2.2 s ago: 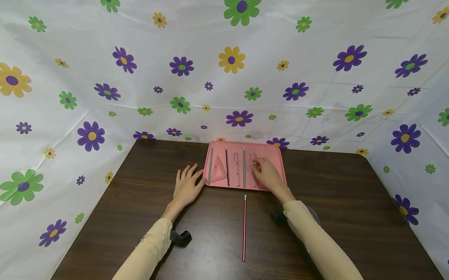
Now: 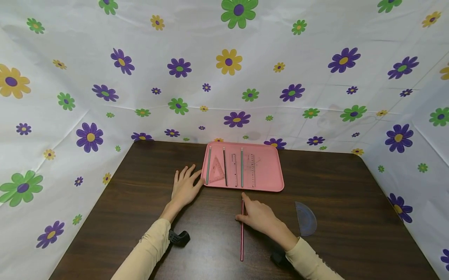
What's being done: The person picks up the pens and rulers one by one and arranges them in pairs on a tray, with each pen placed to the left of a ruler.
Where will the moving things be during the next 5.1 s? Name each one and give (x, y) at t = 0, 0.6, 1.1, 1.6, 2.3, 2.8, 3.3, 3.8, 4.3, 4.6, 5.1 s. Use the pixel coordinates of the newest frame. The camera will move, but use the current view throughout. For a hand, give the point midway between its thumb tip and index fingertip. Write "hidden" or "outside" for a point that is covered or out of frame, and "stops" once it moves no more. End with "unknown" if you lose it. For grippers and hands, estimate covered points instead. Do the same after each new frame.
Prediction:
red pencil: (242, 228) (243, 228) (244, 227) (249, 220) (256, 203) (259, 187) (261, 175) (261, 169) (259, 169) stops
right hand: (243, 207) (243, 207) (244, 205) (248, 198) (256, 186) (261, 173) (265, 163) (265, 159) (261, 161) stops

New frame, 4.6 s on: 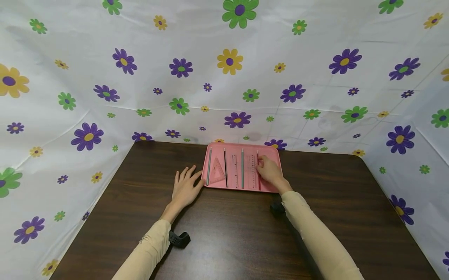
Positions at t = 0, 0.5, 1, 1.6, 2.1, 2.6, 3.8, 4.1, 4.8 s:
clear semicircular protractor: (307, 219) (307, 219) (307, 219) (307, 219) (307, 219) (307, 219) (306, 224) (305, 232) (304, 233)
right hand: (261, 161) (262, 162) (265, 168) (273, 179) (286, 192) (295, 206) (299, 223) (300, 228) (304, 223)

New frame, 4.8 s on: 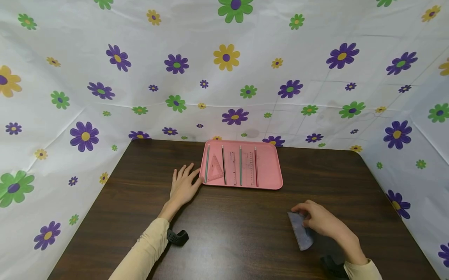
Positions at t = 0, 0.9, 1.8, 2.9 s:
clear semicircular protractor: (302, 230) (296, 212) (281, 176) (268, 168)
right hand: (302, 220) (299, 200) (287, 167) (274, 158)

